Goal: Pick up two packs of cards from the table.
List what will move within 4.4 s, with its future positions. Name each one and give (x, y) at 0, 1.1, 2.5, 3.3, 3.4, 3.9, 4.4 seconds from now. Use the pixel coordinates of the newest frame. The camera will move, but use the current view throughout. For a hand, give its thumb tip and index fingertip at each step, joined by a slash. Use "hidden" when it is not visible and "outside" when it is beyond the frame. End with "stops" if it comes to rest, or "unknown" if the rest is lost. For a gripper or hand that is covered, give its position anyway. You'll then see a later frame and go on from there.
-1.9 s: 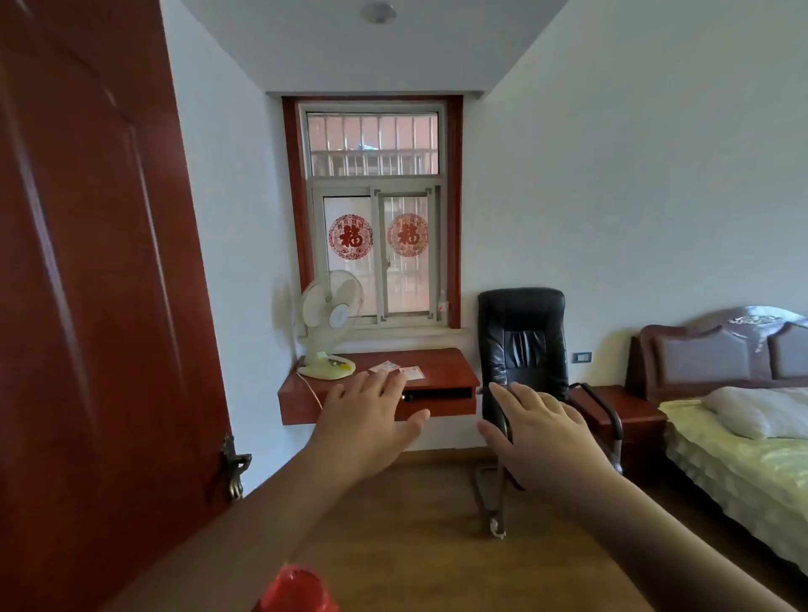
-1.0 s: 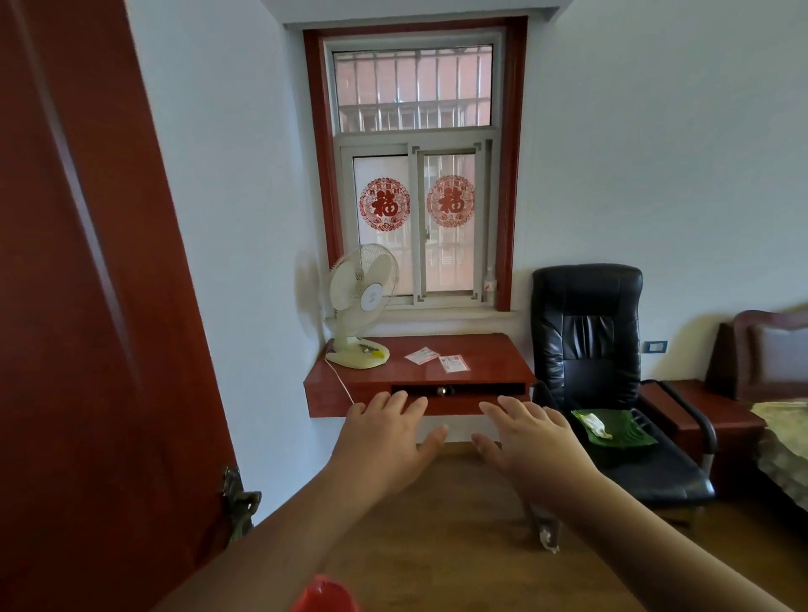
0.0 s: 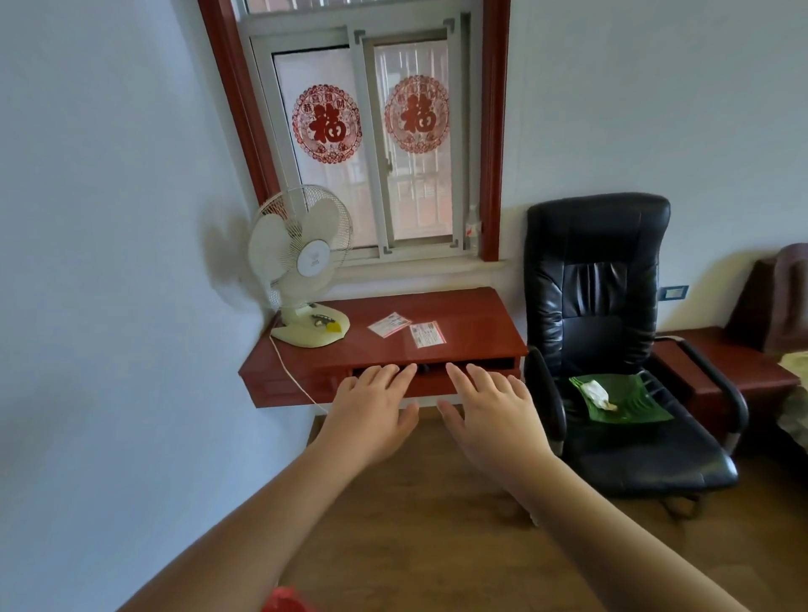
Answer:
left hand: (413, 397)/(410, 357) (381, 306)/(378, 290) (396, 328)/(396, 317) (394, 326)/(378, 320) stops
right hand: (436, 397)/(450, 360) (398, 310)/(409, 295) (409, 324)/(416, 312) (420, 337)/(445, 327) stops

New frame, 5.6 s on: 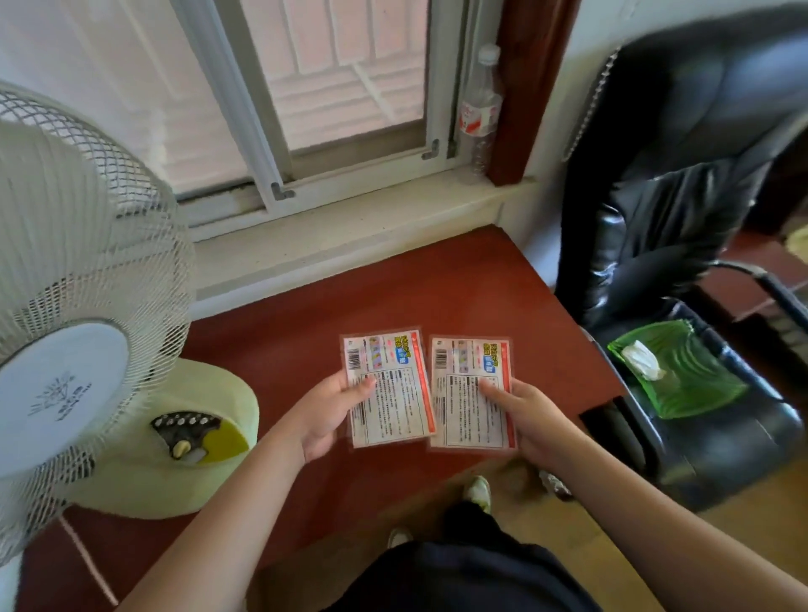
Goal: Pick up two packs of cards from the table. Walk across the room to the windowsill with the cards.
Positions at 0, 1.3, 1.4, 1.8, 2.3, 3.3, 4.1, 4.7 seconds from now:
white and red card pack: (388, 387) outside outside outside outside outside hidden hidden
white and red card pack: (472, 392) outside outside outside outside outside hidden hidden
left hand: (375, 383)/(386, 371) outside outside outside outside outside unknown
right hand: (481, 383)/(470, 387) outside outside outside outside outside unknown

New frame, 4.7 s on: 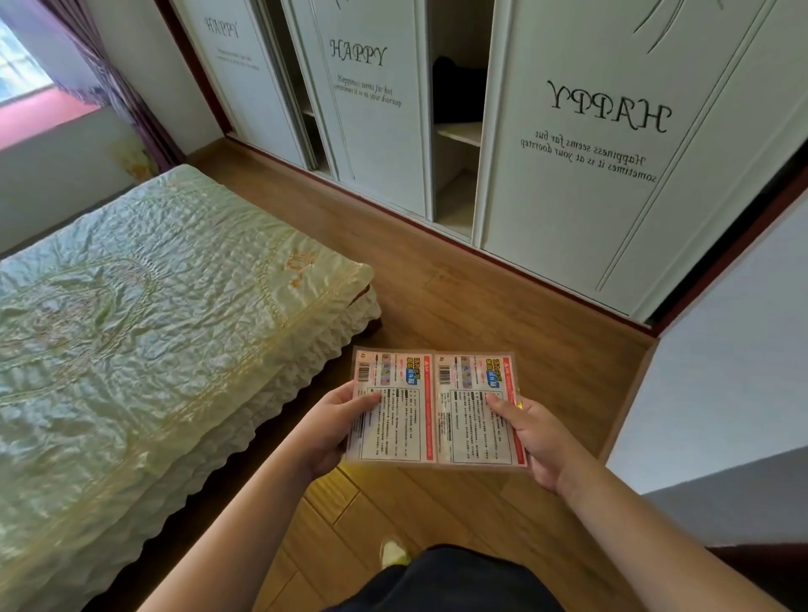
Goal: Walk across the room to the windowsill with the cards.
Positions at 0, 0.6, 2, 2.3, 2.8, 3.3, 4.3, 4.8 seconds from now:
white and red card pack: (391, 405) (382, 285) (405, 161) (384, 144) (361, 126) (355, 97) (286, 87) (262, 79)
white and red card pack: (478, 409) (448, 288) (454, 154) (428, 136) (403, 116) (389, 93) (314, 75) (288, 68)
left hand: (379, 394)/(391, 388) (372, 275)/(383, 274) (401, 152)/(404, 160) (377, 138)/(381, 142) (353, 120)/(358, 123) (349, 92)/(352, 96) (278, 82)/(281, 88) (254, 75)/(257, 79)
right hand: (486, 397)/(471, 400) (453, 278)/(443, 283) (460, 147)/(452, 149) (433, 128)/(425, 135) (407, 108)/(402, 114) (393, 86)/(388, 90) (315, 66)/(311, 73) (289, 60)/(286, 66)

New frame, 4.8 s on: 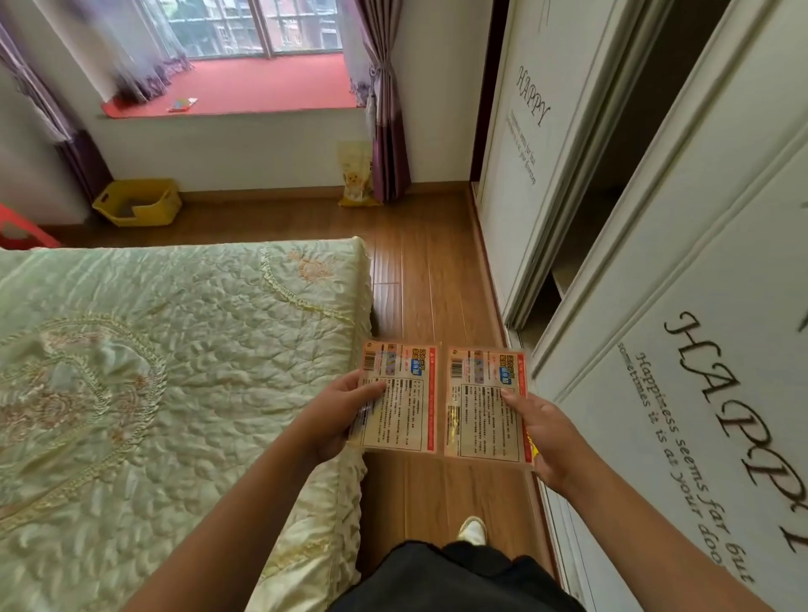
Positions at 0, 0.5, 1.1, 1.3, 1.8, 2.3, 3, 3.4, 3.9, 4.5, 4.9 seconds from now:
white and red card pack: (398, 397) (405, 305) (360, 213) (360, 197) (396, 152) (401, 131) (363, 99) (357, 86) (348, 67) (286, 65) (254, 62)
white and red card pack: (487, 404) (483, 302) (425, 209) (422, 195) (445, 156) (445, 134) (399, 96) (389, 82) (376, 62) (315, 58) (282, 56)
left hand: (383, 386)/(393, 382) (392, 296)/(400, 293) (350, 205)/(357, 205) (349, 190)/(356, 191) (389, 145)/(394, 148) (395, 124)/(399, 129) (358, 92)/(360, 99) (353, 79)/(355, 86) (343, 61)/(344, 67) (279, 61)/(282, 64) (247, 59)/(250, 61)
right hand: (507, 391)/(489, 391) (496, 288)/(483, 295) (434, 197)/(426, 207) (432, 183)/(423, 193) (453, 146)/(444, 156) (453, 124)/(445, 134) (403, 88)/(399, 95) (392, 75)/(387, 82) (379, 56)/(374, 62) (318, 51)/(314, 58) (285, 49)/(282, 57)

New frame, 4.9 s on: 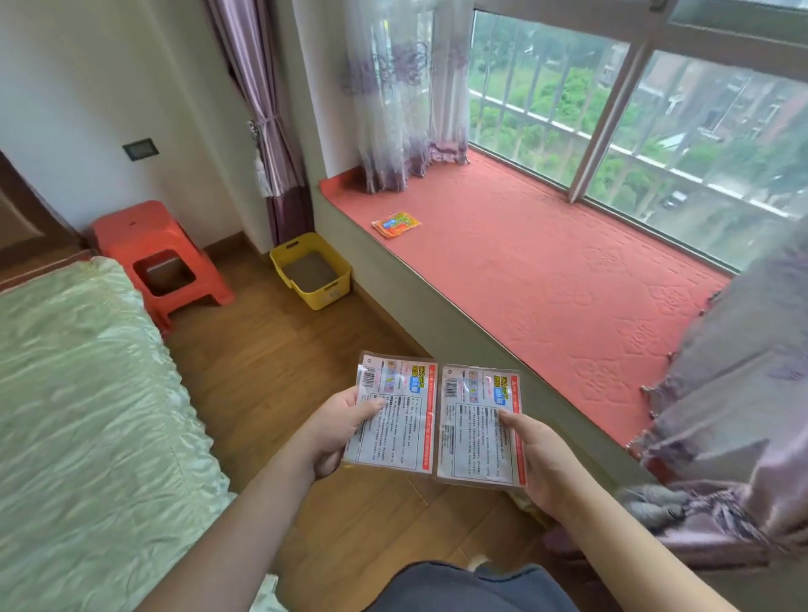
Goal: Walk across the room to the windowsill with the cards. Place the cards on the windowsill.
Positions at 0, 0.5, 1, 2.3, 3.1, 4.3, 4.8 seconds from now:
white and red card pack: (393, 411) (397, 319) (376, 271) (332, 172) (363, 150) (399, 191) (395, 219)
white and red card pack: (480, 424) (468, 321) (434, 266) (368, 176) (389, 154) (409, 195) hidden
left hand: (380, 401)/(391, 397) (388, 311)/(395, 310) (369, 262)/(374, 262) (326, 167)/(332, 167) (362, 143)/(369, 147) (399, 183)/(402, 189) (392, 208)/(393, 213)
right hand: (499, 413)/(479, 420) (482, 308)/(468, 318) (444, 253)/(434, 263) (371, 167)/(366, 175) (394, 150)/(387, 152) (412, 190)/(406, 191) (406, 219)/(406, 220)

